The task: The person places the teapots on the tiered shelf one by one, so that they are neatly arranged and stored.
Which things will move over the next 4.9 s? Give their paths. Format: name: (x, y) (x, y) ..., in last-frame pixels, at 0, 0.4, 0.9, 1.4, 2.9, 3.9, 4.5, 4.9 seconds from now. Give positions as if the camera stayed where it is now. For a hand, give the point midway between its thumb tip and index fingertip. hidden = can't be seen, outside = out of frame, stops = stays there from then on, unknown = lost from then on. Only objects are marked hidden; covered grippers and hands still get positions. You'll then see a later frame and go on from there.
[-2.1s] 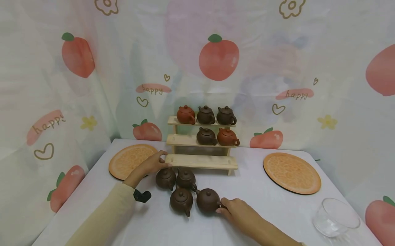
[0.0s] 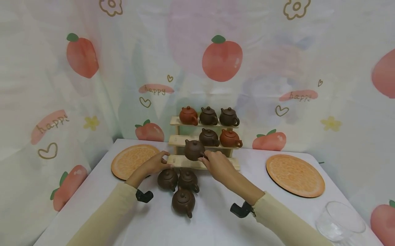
dark brown clay teapot: (194, 150) (187, 143) (186, 138) stops
dark brown clay teapot: (188, 180) (188, 180) (188, 180) (188, 180) (188, 180) (204, 186) (219, 193) (224, 186)
right hand: (209, 161) (201, 151) (198, 145) (198, 144) (203, 188) (219, 195) (235, 204) (240, 198)

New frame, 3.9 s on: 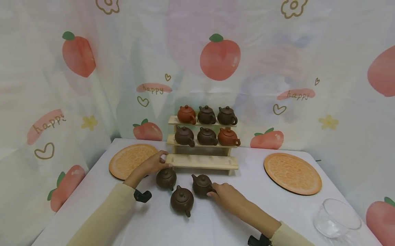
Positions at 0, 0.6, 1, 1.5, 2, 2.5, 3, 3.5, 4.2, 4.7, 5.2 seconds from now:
dark brown clay teapot: (202, 185) (218, 192) (222, 185) (228, 167) (230, 159) stops
dark brown clay teapot: (182, 200) (182, 200) (182, 200) (182, 200) (182, 200) (182, 200) (182, 200) (182, 200) (182, 200) (183, 201) (192, 200)
right hand: (218, 194) (234, 202) (238, 196) (243, 179) (245, 170) (243, 168) (243, 168) (238, 188) (198, 217) (199, 210) (210, 210)

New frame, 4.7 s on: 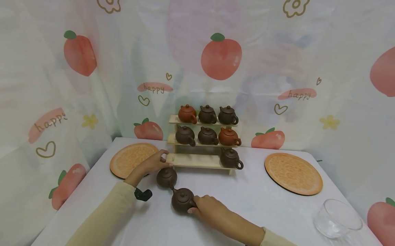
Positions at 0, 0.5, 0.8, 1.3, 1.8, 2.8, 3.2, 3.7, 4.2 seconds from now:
dark brown clay teapot: (183, 200) (192, 200) (201, 194) (204, 181) (208, 165) (207, 158) stops
right hand: (199, 210) (210, 209) (219, 203) (221, 191) (223, 175) (220, 166) (220, 166) (214, 181) (180, 189)

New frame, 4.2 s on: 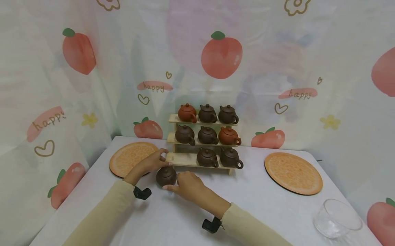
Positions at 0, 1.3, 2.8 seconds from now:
dark brown clay teapot: (166, 177) (180, 180) (183, 157)
right hand: (180, 188) (198, 187) (195, 164)

